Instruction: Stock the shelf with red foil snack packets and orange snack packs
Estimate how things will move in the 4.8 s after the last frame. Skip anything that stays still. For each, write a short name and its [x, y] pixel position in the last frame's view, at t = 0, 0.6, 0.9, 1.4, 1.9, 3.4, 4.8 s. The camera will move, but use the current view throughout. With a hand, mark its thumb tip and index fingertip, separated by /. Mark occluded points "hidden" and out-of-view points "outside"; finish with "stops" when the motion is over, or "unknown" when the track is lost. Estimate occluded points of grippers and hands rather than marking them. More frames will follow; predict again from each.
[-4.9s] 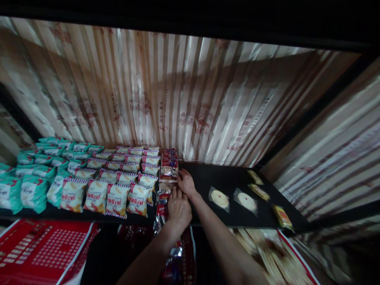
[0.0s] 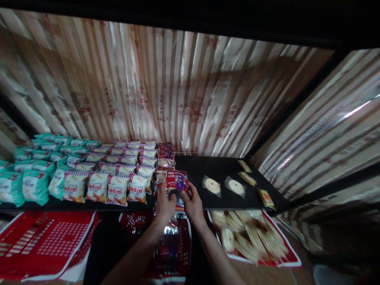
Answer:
red foil snack packet: [177, 190] [168, 171] [166, 169] [167, 168] [167, 166] [166, 169] [166, 169]
left hand: [172, 194]/[166, 182] [167, 184]/[166, 177] [165, 184]/[163, 177] [166, 185]/[164, 177] [166, 186]/[164, 176] [182, 210]/[183, 198] unknown
right hand: [183, 191]/[187, 182] [175, 170]/[174, 167] [173, 170]/[172, 166] [172, 171]/[173, 168] [163, 166]/[164, 161] [178, 174]/[177, 171] unknown

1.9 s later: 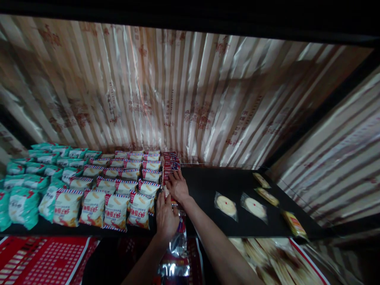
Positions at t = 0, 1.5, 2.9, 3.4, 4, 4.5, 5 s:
red foil snack packet: hidden hidden hidden hidden [138, 260] [123, 283] [156, 273]
left hand: [172, 208]/[169, 194] [193, 244]/[192, 226] unknown
right hand: [167, 181]/[168, 175] [186, 193]/[184, 188] unknown

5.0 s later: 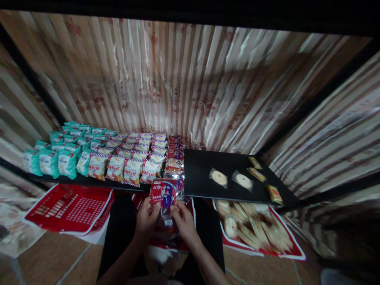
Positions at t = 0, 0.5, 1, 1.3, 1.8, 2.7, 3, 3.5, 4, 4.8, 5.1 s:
red foil snack packet: [163, 203] [189, 207] [181, 188] [178, 198] [193, 181] [194, 177] [182, 172] [174, 168] stops
red foil snack packet: [176, 183] [176, 183] [176, 183] [176, 183] [173, 179] [175, 172] [171, 171] hidden hidden hidden hidden
left hand: [160, 203]/[158, 200] [182, 219]/[178, 204] [174, 198]/[174, 192] [171, 209]/[171, 203] [175, 182]/[179, 173] [179, 192]/[181, 187] [181, 204]/[183, 197] [179, 205]/[183, 198] [179, 205]/[183, 198] [178, 192]/[182, 182] [178, 185]/[177, 174]
right hand: [171, 205]/[170, 210] [195, 204]/[195, 200] [188, 184]/[188, 182] [185, 194]/[185, 191] [202, 174]/[204, 176] [203, 171]/[204, 174] [189, 163]/[189, 163] [179, 162]/[183, 153] [180, 164]/[178, 158] [180, 167]/[177, 159] [180, 166]/[176, 162]

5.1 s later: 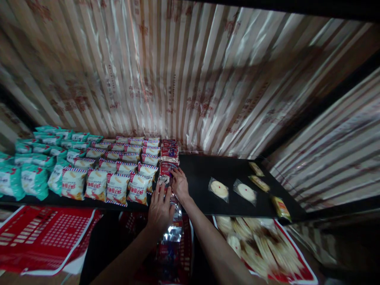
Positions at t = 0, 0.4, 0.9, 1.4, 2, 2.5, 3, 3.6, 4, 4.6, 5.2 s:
red foil snack packet: [167, 178] [168, 176] [169, 174] stops
left hand: [172, 204]/[170, 189] [171, 203]/[170, 189] [171, 203]/[169, 191] [174, 199]/[170, 188] [178, 169]/[174, 160] [178, 170]/[175, 162] [178, 171]/[175, 162] [177, 170]/[174, 162] [176, 170]/[173, 162] [177, 170]/[172, 162] [179, 169]/[175, 161]
right hand: [174, 178]/[170, 172] [168, 173]/[169, 168] [163, 170]/[164, 163] [167, 167]/[165, 162] [191, 167]/[189, 164] [188, 163]/[182, 161] [189, 161]/[180, 159] [187, 160]/[177, 159] [187, 159]/[176, 158] [188, 162]/[180, 160] [198, 175]/[189, 173]

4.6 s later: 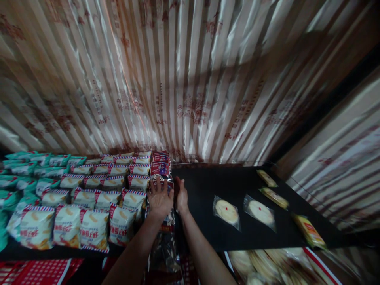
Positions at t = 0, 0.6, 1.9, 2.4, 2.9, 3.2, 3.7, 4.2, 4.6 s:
red foil snack packet: [161, 192] [161, 195] [158, 200] stops
red foil snack packet: hidden hidden outside outside outside outside outside outside [173, 269]
right hand: [183, 179]/[175, 176] [196, 196]/[186, 193] outside outside outside outside outside/[196, 275] outside/[201, 277] [183, 273]/[184, 256]

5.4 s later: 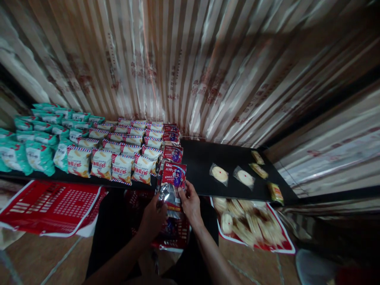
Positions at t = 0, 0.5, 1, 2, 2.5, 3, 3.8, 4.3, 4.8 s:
red foil snack packet: hidden hidden hidden [165, 230] [166, 233] [167, 233] [179, 259] [200, 251] [199, 223]
left hand: [165, 204]/[165, 195] [163, 201]/[161, 189] [160, 204]/[159, 193] [152, 218]/[154, 219] unknown
right hand: [180, 187]/[182, 180] [179, 185]/[182, 176] [176, 188]/[177, 180] [183, 212]/[181, 210] [167, 232]/[162, 229] unknown

